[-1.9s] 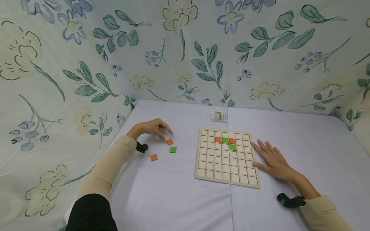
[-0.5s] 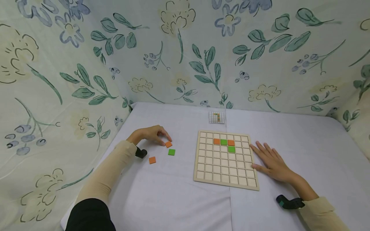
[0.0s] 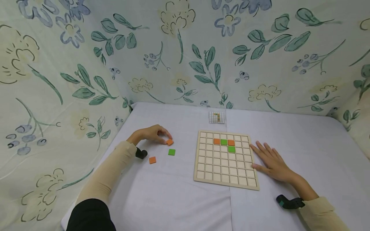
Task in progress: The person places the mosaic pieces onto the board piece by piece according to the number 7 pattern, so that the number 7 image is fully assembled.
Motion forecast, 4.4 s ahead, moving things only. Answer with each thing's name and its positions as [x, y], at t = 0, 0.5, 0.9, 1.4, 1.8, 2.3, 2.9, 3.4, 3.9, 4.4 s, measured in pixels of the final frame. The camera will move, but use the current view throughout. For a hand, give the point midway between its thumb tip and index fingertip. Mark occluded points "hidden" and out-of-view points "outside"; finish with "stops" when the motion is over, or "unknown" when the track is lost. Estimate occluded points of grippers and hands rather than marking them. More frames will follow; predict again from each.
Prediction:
orange square mosaic tile: [170, 142] [173, 135] [179, 134] [190, 136] [199, 139] [209, 142] [218, 147] [227, 150] [231, 153] [232, 155]
left hand: [171, 142] [175, 136] [180, 135] [191, 137] [200, 139] [210, 143] [220, 147] [229, 152] [233, 155] [234, 156]

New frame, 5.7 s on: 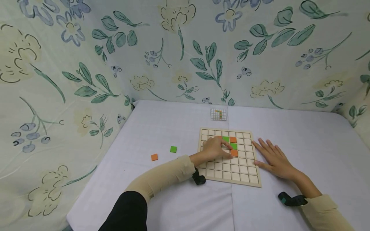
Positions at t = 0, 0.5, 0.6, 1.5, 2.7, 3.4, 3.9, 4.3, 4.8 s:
left hand: [236, 154] [236, 152] [235, 150] [207, 136] [177, 144] [176, 149] stops

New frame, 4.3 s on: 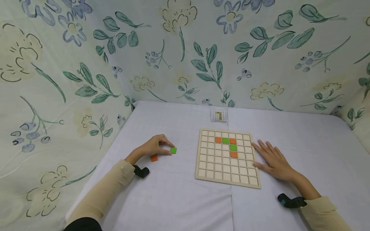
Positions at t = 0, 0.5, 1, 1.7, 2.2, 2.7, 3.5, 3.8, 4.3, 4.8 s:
green square mosaic tile: [173, 151] [173, 150] [177, 147] [189, 145] [204, 146] [219, 151] [233, 157] [235, 159] stops
left hand: [175, 152] [175, 150] [179, 147] [191, 145] [207, 147] [222, 152] [237, 158] [239, 160] stops

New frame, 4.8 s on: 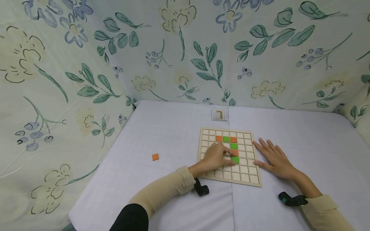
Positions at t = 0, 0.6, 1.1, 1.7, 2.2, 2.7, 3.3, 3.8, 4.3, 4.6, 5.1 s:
left hand: [240, 161] [238, 155] [225, 144] [202, 146] [180, 148] [166, 151] [159, 156] [157, 159] [156, 159] [157, 158] [162, 155]

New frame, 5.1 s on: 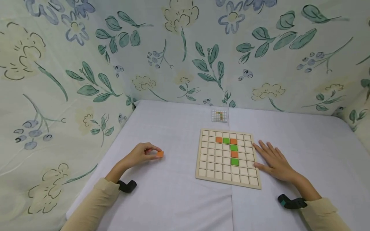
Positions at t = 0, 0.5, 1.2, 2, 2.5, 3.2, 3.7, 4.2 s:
orange square mosaic tile: [160, 154] [174, 151] [194, 153] [225, 160] [236, 165] [236, 169] [236, 170] hidden
left hand: [162, 155] [176, 154] [197, 155] [229, 161] [240, 167] [241, 170] [241, 171] unknown

